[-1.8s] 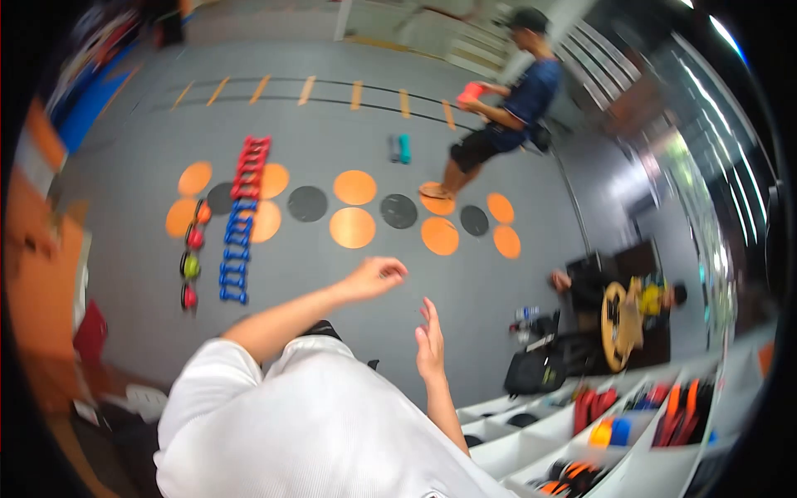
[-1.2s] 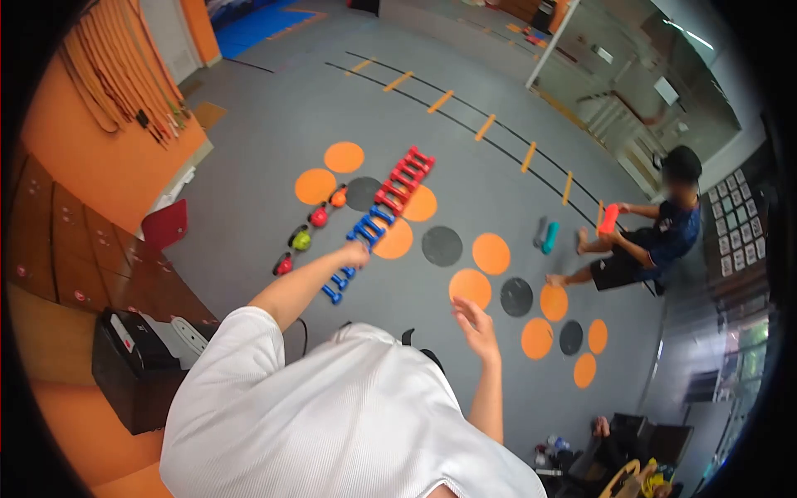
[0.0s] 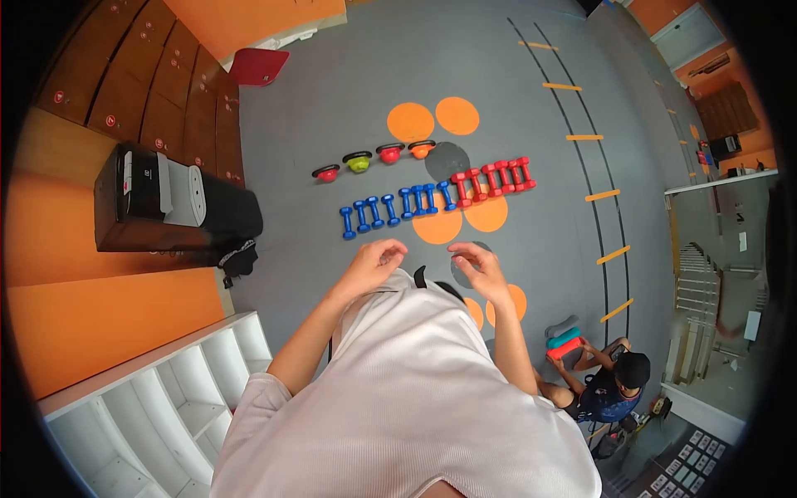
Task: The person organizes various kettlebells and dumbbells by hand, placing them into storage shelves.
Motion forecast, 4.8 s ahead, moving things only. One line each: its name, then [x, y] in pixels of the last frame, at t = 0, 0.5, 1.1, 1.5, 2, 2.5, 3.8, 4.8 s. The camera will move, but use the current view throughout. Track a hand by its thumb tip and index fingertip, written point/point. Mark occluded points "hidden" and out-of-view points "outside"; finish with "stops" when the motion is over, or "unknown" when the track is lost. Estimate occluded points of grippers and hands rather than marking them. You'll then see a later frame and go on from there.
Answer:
orange kettlebell: [421, 149] [421, 149] [421, 149] [421, 149] [421, 149] [420, 146] [544, 106] [577, 265]
left hand: [401, 257]/[404, 252] [432, 193]/[432, 190] [479, 161]/[472, 157] [486, 126]/[480, 123] [440, 116]/[437, 118] [417, 150]/[416, 145] [548, 95]/[540, 93] [587, 269]/[589, 266]
right hand: [459, 259]/[452, 249] [508, 190]/[502, 182] [563, 158]/[557, 153] [560, 134]/[554, 130] [490, 131]/[486, 132] [425, 145]/[426, 139] [548, 92]/[546, 93] [616, 274]/[585, 275]

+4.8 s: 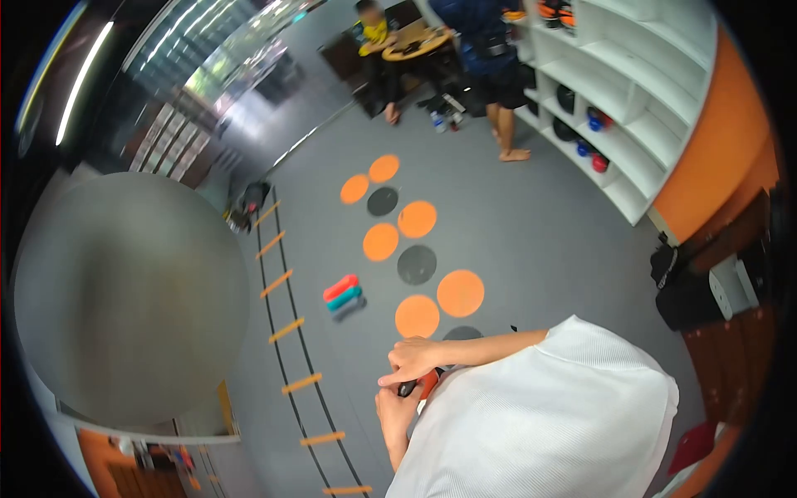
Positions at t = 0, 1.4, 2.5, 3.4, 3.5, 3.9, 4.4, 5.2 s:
orange kettlebell: [425, 382] [443, 241] [589, 157] [618, 133] [617, 134] [622, 137] [597, 117] hidden
left hand: [423, 382]/[413, 386] [448, 260]/[451, 248] [596, 177]/[594, 176] [624, 135]/[620, 140] [623, 137]/[619, 142] [618, 144]/[615, 145] [595, 153]/[594, 154] [633, 185]/[627, 192]
right hand: [384, 385]/[417, 375] [442, 218]/[443, 241] [594, 173]/[600, 182] [627, 130]/[625, 133] [626, 130]/[625, 133] [628, 126]/[627, 130] [598, 146]/[597, 140] [555, 145]/[557, 151]

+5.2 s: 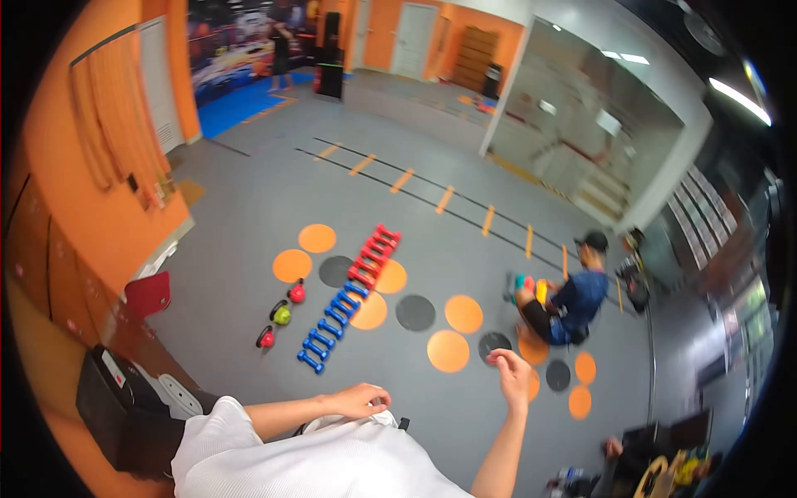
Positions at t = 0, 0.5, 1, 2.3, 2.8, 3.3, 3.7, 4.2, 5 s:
left hand: [382, 408]/[385, 403] [356, 305]/[358, 303] [404, 194]/[406, 192] outside outside [389, 226]/[386, 232] [421, 286]/[412, 291] [429, 269]/[420, 275] [439, 244]/[439, 254]
right hand: [495, 359]/[490, 357] [409, 286]/[401, 284] [496, 228]/[490, 229] [588, 74]/[579, 43] [596, 78]/[588, 39] [461, 211]/[449, 217] [470, 235]/[462, 240] [459, 241]/[451, 245] [474, 248]/[469, 250]

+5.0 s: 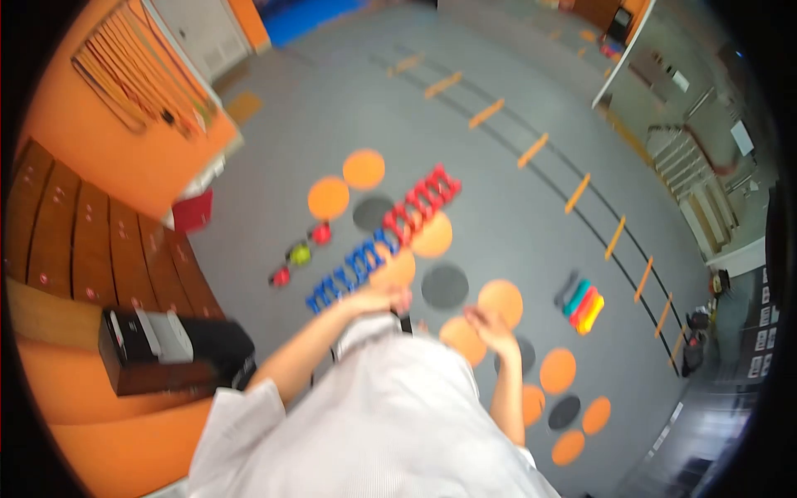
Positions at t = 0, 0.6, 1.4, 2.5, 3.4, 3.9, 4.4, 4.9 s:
left hand: [408, 296]/[408, 305] [383, 293]/[381, 297] [327, 263]/[333, 260] [370, 206]/[373, 206] [337, 227]/[338, 226] [288, 212]/[291, 212] [300, 232]/[300, 225] [320, 235]/[319, 235]
right hand: [466, 315]/[464, 309] [443, 280]/[440, 280] [337, 243]/[339, 248] [386, 214]/[380, 216] [352, 225]/[357, 221] [300, 212]/[307, 211] [313, 260]/[320, 262] [319, 232]/[320, 230]

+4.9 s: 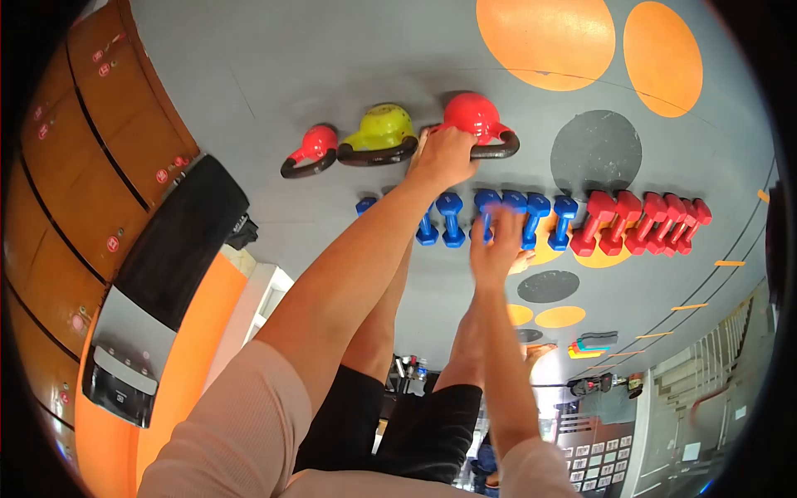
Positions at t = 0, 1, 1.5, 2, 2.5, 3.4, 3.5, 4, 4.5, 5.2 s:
large red kettlebell: [473, 123] [462, 465] outside outside outside [362, 459] [362, 457] [341, 437] [303, 378] [277, 339]
left hand: [471, 160]/[467, 151] outside/[444, 492] outside outside outside [359, 481]/[367, 475] [360, 478]/[367, 473] [339, 460]/[346, 454] [309, 400]/[321, 397] [283, 348]/[289, 340]
right hand: [478, 225]/[486, 217] outside/[452, 491] outside outside outside [358, 478]/[361, 474] [358, 476]/[361, 472] [339, 455]/[338, 452] [305, 395]/[302, 393] [278, 358]/[281, 358]

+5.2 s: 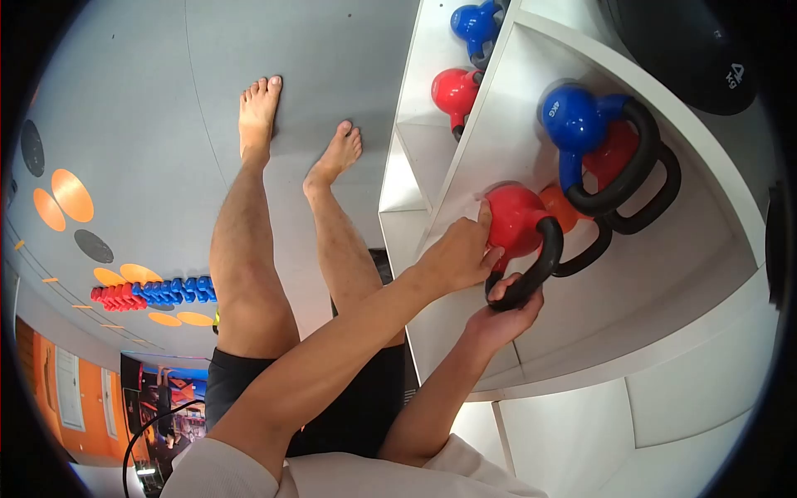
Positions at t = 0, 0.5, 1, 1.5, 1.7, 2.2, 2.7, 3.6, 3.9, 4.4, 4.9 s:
large red kettlebell: [516, 227] [533, 221] [537, 219] [539, 235] stops
left hand: [495, 251]/[481, 205] [496, 264]/[502, 202] [467, 283]/[487, 231] [334, 296]/[338, 261] [167, 433]/[148, 407] [201, 435]/[207, 429] outside [198, 493]/[195, 488] [196, 492]/[194, 487] [221, 484]/[218, 480] [260, 404]/[263, 399]
right hand: [543, 285]/[520, 286] [565, 285]/[548, 269] [560, 278]/[574, 270] [399, 381]/[468, 349] [326, 473]/[349, 450] outside outside [138, 473]/[138, 467] [147, 475]/[146, 469] [173, 470]/[173, 465] [227, 423]/[227, 419]

